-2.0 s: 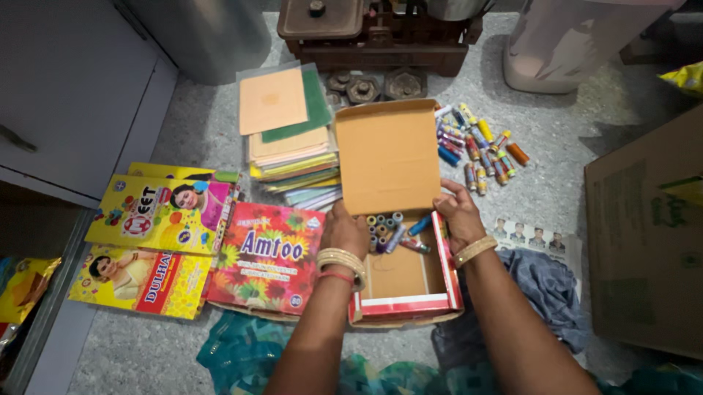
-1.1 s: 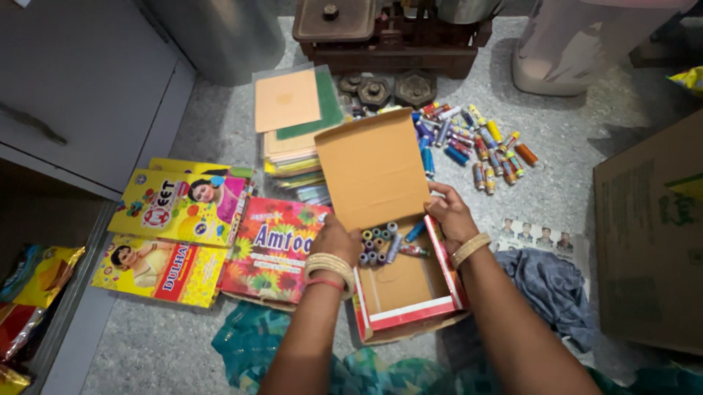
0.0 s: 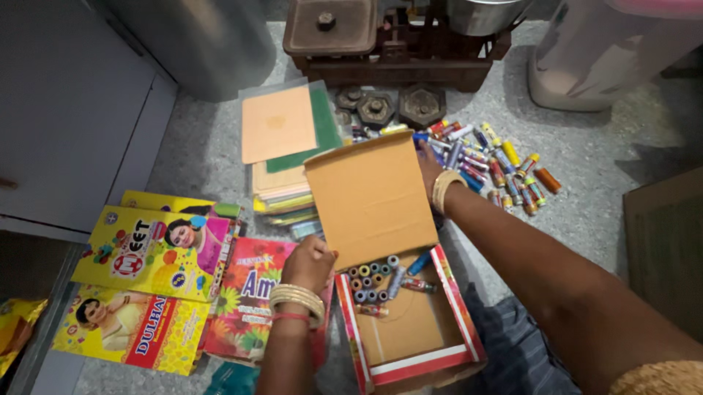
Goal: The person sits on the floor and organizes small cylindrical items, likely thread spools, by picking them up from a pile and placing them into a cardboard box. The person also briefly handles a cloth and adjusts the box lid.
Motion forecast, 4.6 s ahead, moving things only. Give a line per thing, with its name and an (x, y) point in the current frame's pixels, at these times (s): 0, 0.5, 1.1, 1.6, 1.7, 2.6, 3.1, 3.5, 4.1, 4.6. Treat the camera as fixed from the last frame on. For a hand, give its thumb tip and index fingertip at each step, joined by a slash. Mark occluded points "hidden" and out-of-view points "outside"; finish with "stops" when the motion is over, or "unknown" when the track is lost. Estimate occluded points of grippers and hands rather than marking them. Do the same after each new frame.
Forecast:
open red cardboard box with brown lid: (389, 261) (382, 241) stops
pile of colourful thread spools: (478, 165) (491, 162) (488, 125) (479, 115) (486, 114) (491, 124) (505, 125) (540, 138) (515, 133) (516, 135)
left hand: (336, 252)/(328, 258) (355, 218)/(341, 222) (481, 179)/(416, 169) (476, 179)/(414, 154) (470, 177)/(408, 157) (454, 172)/(397, 157) (456, 176)/(395, 165) (495, 202)/(437, 178) (475, 176)/(418, 155) (474, 180)/(415, 161)
right hand: (395, 183)/(387, 159) (428, 211)/(415, 183) (398, 162)/(376, 143) (413, 155)/(389, 132) (399, 153)/(371, 133) (403, 166)/(380, 150) (405, 173)/(386, 156) (448, 193)/(429, 174) (368, 156)/(354, 147) (365, 160)/(353, 147)

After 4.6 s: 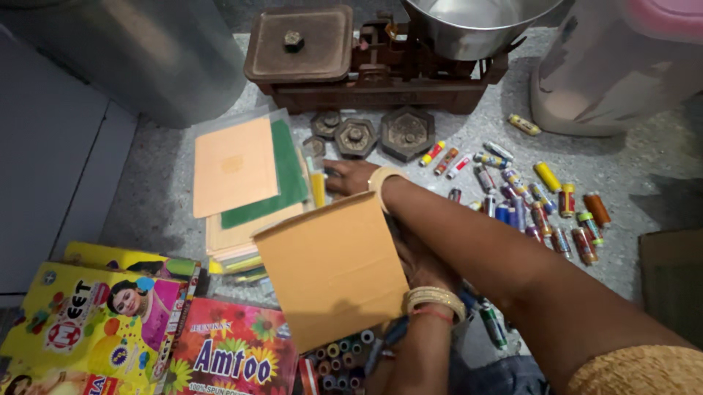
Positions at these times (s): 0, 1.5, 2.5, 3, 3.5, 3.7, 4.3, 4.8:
open red cardboard box with brown lid: (341, 307) (341, 307) (341, 307) (341, 307) (341, 307) (341, 307) (366, 351) (358, 357)
pile of colourful thread spools: (494, 225) (494, 239) (495, 246) (480, 262) (479, 292) (486, 296) (496, 292) (496, 292)
left hand: (454, 236)/(388, 212) (491, 165)/(469, 134) (493, 171)/(476, 141) (485, 208)/(481, 183) (481, 252)/(471, 221) (486, 263)/(472, 227) (377, 345)/(356, 310) (396, 389)/(390, 359)
right hand: (336, 201)/(323, 185) (492, 146)/(498, 116) (538, 188)/(560, 171) (497, 206)/(506, 187) (488, 249)/(500, 226) (488, 260)/(502, 230) (433, 315)/(438, 295) (454, 339)/(454, 325)

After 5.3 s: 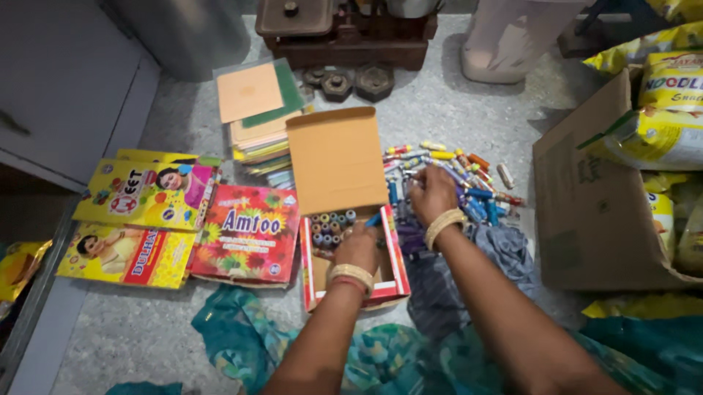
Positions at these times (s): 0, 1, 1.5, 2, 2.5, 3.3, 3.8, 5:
purple thread spool: hidden hidden hidden hidden hidden (419, 218) (357, 224) hidden
left hand: (371, 243)/(373, 237) (338, 251)/(337, 250) (338, 255)/(338, 249) (359, 230)/(359, 233) (411, 241)/(407, 237) (411, 241)/(413, 231) (345, 219)/(343, 224) (361, 217)/(361, 210)
right hand: (412, 183)/(419, 176) (346, 236)/(345, 223) (345, 245)/(349, 232) (377, 214)/(383, 203) (408, 232)/(403, 221) (418, 218)/(429, 209) (356, 232)/(364, 220) (381, 208)/(383, 197)

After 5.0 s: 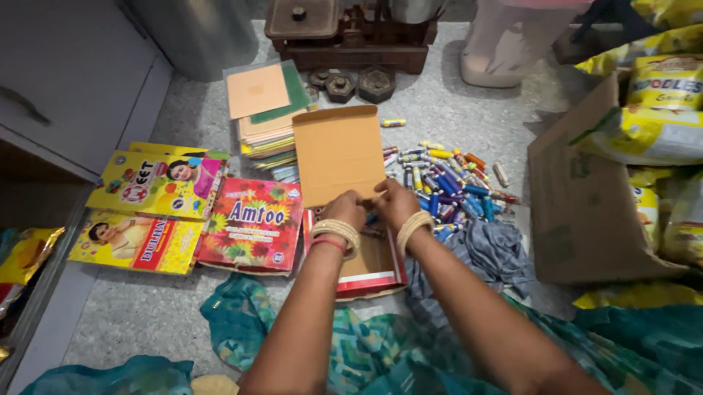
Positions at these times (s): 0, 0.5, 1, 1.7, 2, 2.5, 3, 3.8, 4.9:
dark purple thread spool with yellow label: hidden hidden (424, 221) (379, 190) (371, 199) (366, 213) (371, 213) hidden hidden
dark blue thread spool: hidden hidden hidden hidden hidden hidden hidden (426, 218) (359, 222)
left hand: (358, 206)/(358, 201) (433, 230)/(416, 213) (423, 232)/(412, 211) (370, 191)/(370, 192) (360, 206)/(362, 207) (359, 213)/(360, 207) (358, 203)/(358, 197) (431, 223)/(422, 207) (350, 212)/(349, 217)
right hand: (378, 199)/(380, 189) (421, 224)/(418, 215) (422, 224)/(426, 217) (377, 199)/(379, 180) (370, 206)/(371, 190) (368, 204)/(371, 196) (373, 198)/(380, 190) (432, 224)/(429, 216) (358, 226)/(363, 216)

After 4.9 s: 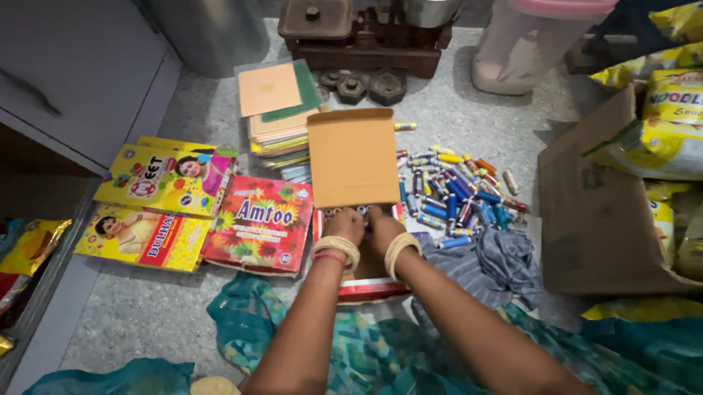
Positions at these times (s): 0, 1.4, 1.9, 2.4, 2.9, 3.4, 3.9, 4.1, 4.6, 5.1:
light blue thread spool: hidden hidden (436, 204) (439, 209) (370, 211) (358, 226) stops
blue thread spool: hidden hidden hidden hidden hidden hidden hidden hidden (430, 201) (417, 165)
left hand: (358, 215)/(357, 220) (415, 204)/(417, 199) (440, 237)/(433, 220) (439, 231)/(440, 216) (363, 208)/(362, 214) (350, 227)/(350, 224) (378, 205)/(376, 203) (414, 201)/(413, 194) (437, 207)/(422, 199) (419, 172)/(409, 157)
right hand: (365, 229)/(370, 219) (432, 202)/(440, 198) (448, 237)/(445, 227) (442, 221)/(451, 209) (372, 217)/(378, 209) (362, 229)/(366, 218) (380, 204)/(387, 196) (416, 198)/(425, 192) (430, 219)/(431, 212) (422, 177)/(427, 172)

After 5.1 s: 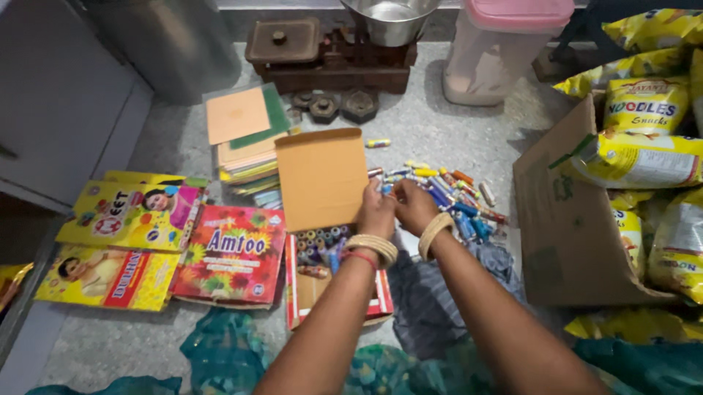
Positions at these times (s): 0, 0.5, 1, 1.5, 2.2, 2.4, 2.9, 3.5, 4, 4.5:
open red cardboard box with brown lid: (330, 229) (330, 229) (330, 229) (330, 218) (323, 205) stops
blue thread spool: (386, 189) (343, 236) (342, 237) (341, 227) (337, 208) (336, 205) (333, 212) stops
dark thread spool: hidden hidden hidden hidden hidden hidden hidden hidden (392, 210) (406, 198)
left hand: (388, 196)/(378, 181) (320, 236)/(317, 228) (304, 224)/(299, 221) (291, 188)/(285, 187) (283, 179)/(281, 176) (279, 188)/(268, 184) (325, 213)/(326, 209) (365, 191)/(364, 186) (401, 202)/(387, 207) (400, 192)/(401, 187)
right hand: (390, 201)/(396, 196) (346, 243)/(352, 234) (344, 245)/(348, 231) (342, 234)/(347, 221) (338, 214)/(345, 205) (337, 211)/(343, 203) (340, 217)/(338, 203) (373, 190)/(378, 180) (388, 215)/(392, 210) (402, 200)/(401, 192)

